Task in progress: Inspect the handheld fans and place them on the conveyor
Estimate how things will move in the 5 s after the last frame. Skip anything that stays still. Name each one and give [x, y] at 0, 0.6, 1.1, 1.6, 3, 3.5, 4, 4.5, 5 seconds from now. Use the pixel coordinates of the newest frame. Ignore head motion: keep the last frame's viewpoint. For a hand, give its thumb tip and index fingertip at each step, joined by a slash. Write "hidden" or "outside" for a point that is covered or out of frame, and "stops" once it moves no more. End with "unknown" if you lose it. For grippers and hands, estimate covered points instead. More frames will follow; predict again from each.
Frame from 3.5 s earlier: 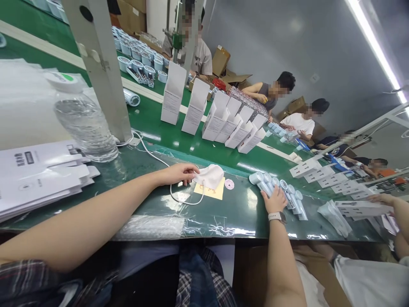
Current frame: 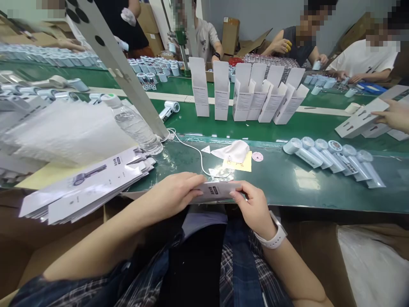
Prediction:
white printed fan box: [208, 193] [210, 214] [212, 209] [212, 213] [374, 247] [367, 254] stops
white printed fan box: hidden hidden hidden hidden hidden hidden [153, 196] [201, 193] [205, 193]
left hand: [198, 190]/[205, 189] [210, 232]/[231, 202] [211, 226]/[217, 187] [209, 233]/[226, 187] unknown
right hand: [229, 191]/[225, 193] [228, 198]/[230, 203] [225, 204]/[218, 187] [215, 211]/[217, 198] [370, 229]/[398, 221] [272, 199]/[274, 185] [241, 194]/[238, 180] [227, 193]/[225, 179] [218, 193]/[220, 197]

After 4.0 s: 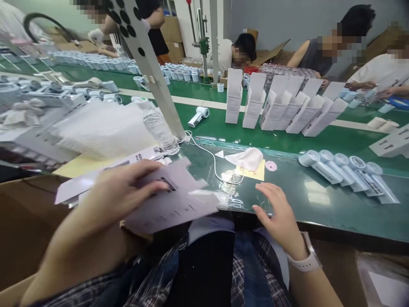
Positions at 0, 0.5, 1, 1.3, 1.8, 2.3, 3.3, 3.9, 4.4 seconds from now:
white printed fan box: [171, 198] [217, 199] [222, 199] [217, 212] [233, 210] stops
left hand: [166, 173]/[163, 170] [223, 184]/[219, 183] [217, 192]/[220, 191] [206, 224]/[220, 182] [227, 232]/[245, 200] [227, 232]/[234, 184] [226, 242]/[237, 193] [229, 238]/[236, 194] [227, 234]/[235, 194]
right hand: [255, 205]/[253, 190] [242, 203]/[241, 188] [232, 201]/[234, 206] [227, 227]/[230, 231] [241, 204]/[240, 202] [246, 212]/[240, 192] [230, 211]/[231, 198] [231, 211]/[230, 196] [231, 209]/[227, 194]

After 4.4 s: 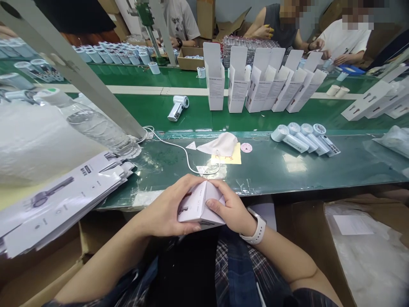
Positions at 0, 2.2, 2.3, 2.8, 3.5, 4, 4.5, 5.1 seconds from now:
white printed fan box: [202, 205] [382, 221] stops
white printed fan box: hidden [185, 197] [195, 195] [199, 197] [196, 212] [209, 208] [215, 210] [210, 211]
left hand: [204, 226]/[208, 184] [187, 191]/[181, 188] [192, 188]/[188, 185] [197, 181]/[197, 164] [196, 220]/[209, 182] [206, 220]/[201, 175] [216, 226]/[225, 189] [210, 230]/[216, 200]
right hand: [204, 200]/[201, 185] [224, 194]/[220, 174] [214, 198]/[208, 181] [213, 196]/[209, 181] [202, 212]/[210, 218] [229, 192]/[221, 193] [226, 188]/[225, 190] [217, 202]/[209, 186]

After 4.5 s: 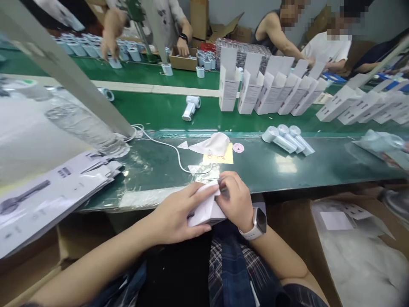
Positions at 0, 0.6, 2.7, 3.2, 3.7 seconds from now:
white printed fan box: [206, 207] [201, 208] [351, 210] [342, 209] [333, 208]
left hand: [207, 224]/[216, 187] [200, 227]/[207, 198] unknown
right hand: [217, 185]/[216, 188] [208, 199]/[200, 185] [363, 207]/[347, 212] unknown

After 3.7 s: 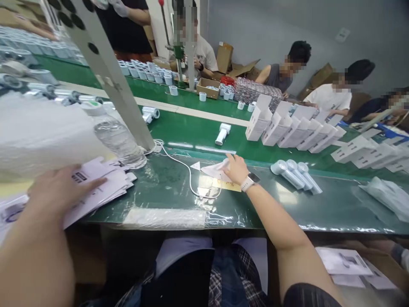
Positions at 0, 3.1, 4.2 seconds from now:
white printed fan box: [80, 188] [195, 237] [195, 240]
left hand: [112, 173]/[85, 163] [184, 248]/[196, 218] [193, 268]/[203, 206]
right hand: [225, 167]/[227, 154] [215, 218]/[208, 201] [194, 239]/[201, 223]

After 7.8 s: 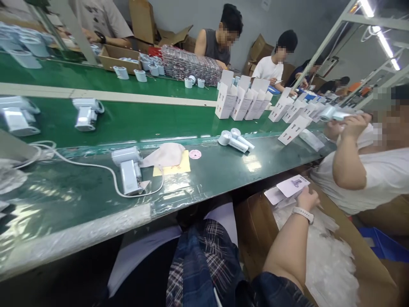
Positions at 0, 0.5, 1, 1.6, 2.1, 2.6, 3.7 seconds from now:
white printed fan box: [293, 185] [280, 187] stops
white printed fan box: hidden [121, 215] [129, 213] [112, 239] [125, 229] [124, 236] [131, 241]
right hand: [305, 185]/[304, 183] [175, 191]/[171, 179] [167, 193]/[165, 193] [156, 215]/[147, 217] [163, 203]/[164, 190] [155, 227]/[141, 204] [136, 242]/[141, 212]

